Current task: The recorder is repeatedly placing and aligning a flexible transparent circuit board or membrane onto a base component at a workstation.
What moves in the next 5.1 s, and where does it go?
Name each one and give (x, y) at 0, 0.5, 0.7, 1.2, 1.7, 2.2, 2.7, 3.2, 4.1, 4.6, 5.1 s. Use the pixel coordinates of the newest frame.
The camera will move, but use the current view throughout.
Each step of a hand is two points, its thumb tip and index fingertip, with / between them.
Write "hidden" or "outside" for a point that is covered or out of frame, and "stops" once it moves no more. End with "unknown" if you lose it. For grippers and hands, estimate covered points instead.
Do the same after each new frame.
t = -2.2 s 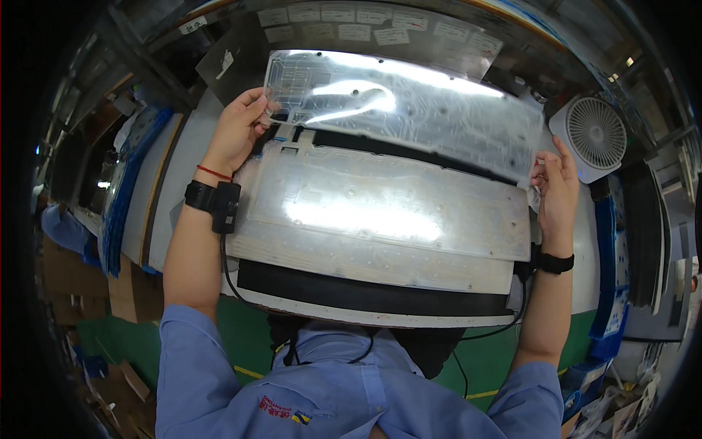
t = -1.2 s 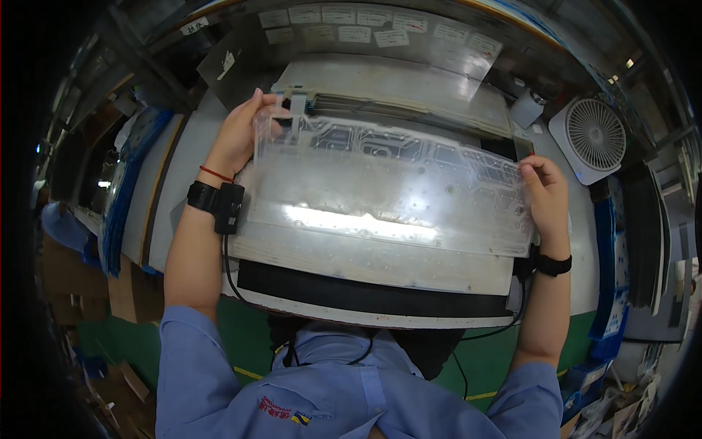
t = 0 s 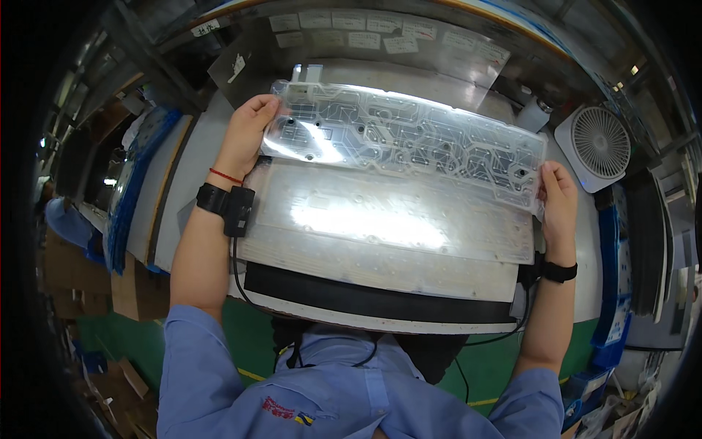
transparent keyboard circuit membrane: (406, 136) (416, 114) (411, 154) (413, 126) (404, 98) (404, 98) (404, 98) hidden hidden hidden hidden
transparent keyboard circuit membrane: (398, 209) (398, 209) (398, 209) (398, 209) (398, 209) (400, 202) (400, 181) (407, 141) (413, 127) (412, 121) (403, 98)
left hand: (275, 100)/(282, 104) (255, 95)/(267, 98) (257, 93)/(270, 97) (274, 103)/(283, 101) (268, 97)/(280, 92) (265, 99)/(276, 98) (275, 99)/(292, 106) (280, 104)/(288, 107) (273, 94)/(285, 96) (272, 103)/(282, 98) (269, 97)/(282, 92)
right hand: (546, 165)/(537, 168) (557, 166)/(546, 168) (565, 167)/(557, 162) (552, 166)/(554, 148) (512, 191)/(508, 179) (521, 184)/(519, 175) (533, 174)/(530, 169) (546, 164)/(538, 160) (563, 166)/(556, 154) (555, 165)/(552, 148) (508, 198)/(504, 190)

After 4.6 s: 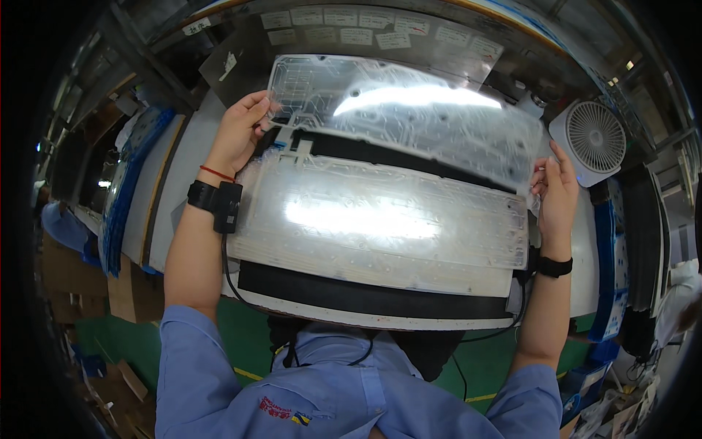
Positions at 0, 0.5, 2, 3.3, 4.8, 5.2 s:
transparent keyboard circuit membrane: (406, 116) (397, 94) hidden hidden hidden hidden
transparent keyboard circuit membrane: (389, 210) (389, 210) (400, 138) (402, 109) hidden (398, 96)
transparent keyboard circuit membrane: hidden hidden (390, 207) (390, 207) (403, 128) (403, 121)
left hand: (265, 100)/(275, 95) (262, 94)/(275, 89) (266, 100)/(276, 104) (263, 97)/(272, 95) (267, 98)/(278, 100) (246, 90)/(263, 97)
right hand: (550, 160)/(547, 144) (504, 193)/(499, 186) (540, 161)/(531, 163) (542, 163)/(547, 142) (541, 160)/(531, 163) (561, 159)/(549, 156)

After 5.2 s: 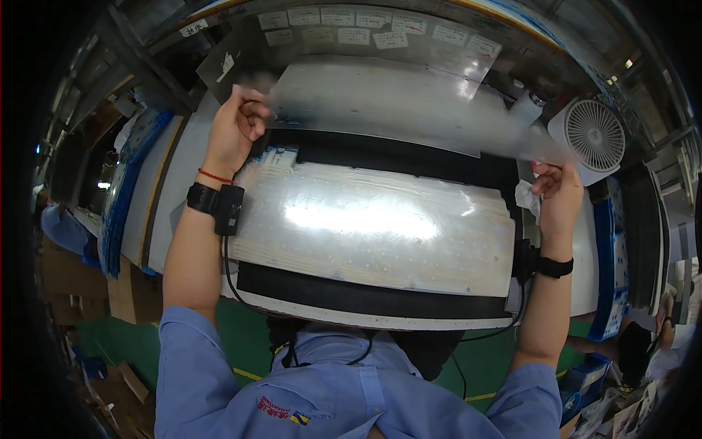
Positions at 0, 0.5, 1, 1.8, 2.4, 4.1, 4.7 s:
transparent keyboard circuit membrane: (400, 121) (406, 130) (400, 110) (396, 93) (396, 93) hidden hidden
transparent keyboard circuit membrane: (375, 224) (375, 224) (375, 224) (378, 225) (383, 198) (404, 115) (407, 124)
bunch of translucent circuit membranes: (375, 229) (375, 229) (375, 229) (377, 229) (379, 205) stops
left hand: (243, 91)/(260, 98) (264, 97)/(274, 95) (258, 98)/(268, 93) (257, 93)/(269, 90) (272, 106)/(282, 115) (260, 97)/(269, 100) (269, 97)/(279, 91)
right hand: (560, 157)/(547, 154) (545, 161)/(549, 142) (544, 159)/(541, 147) (499, 223)/(504, 211) (507, 192)/(506, 185) (549, 160)/(538, 161) (545, 160)/(550, 141)

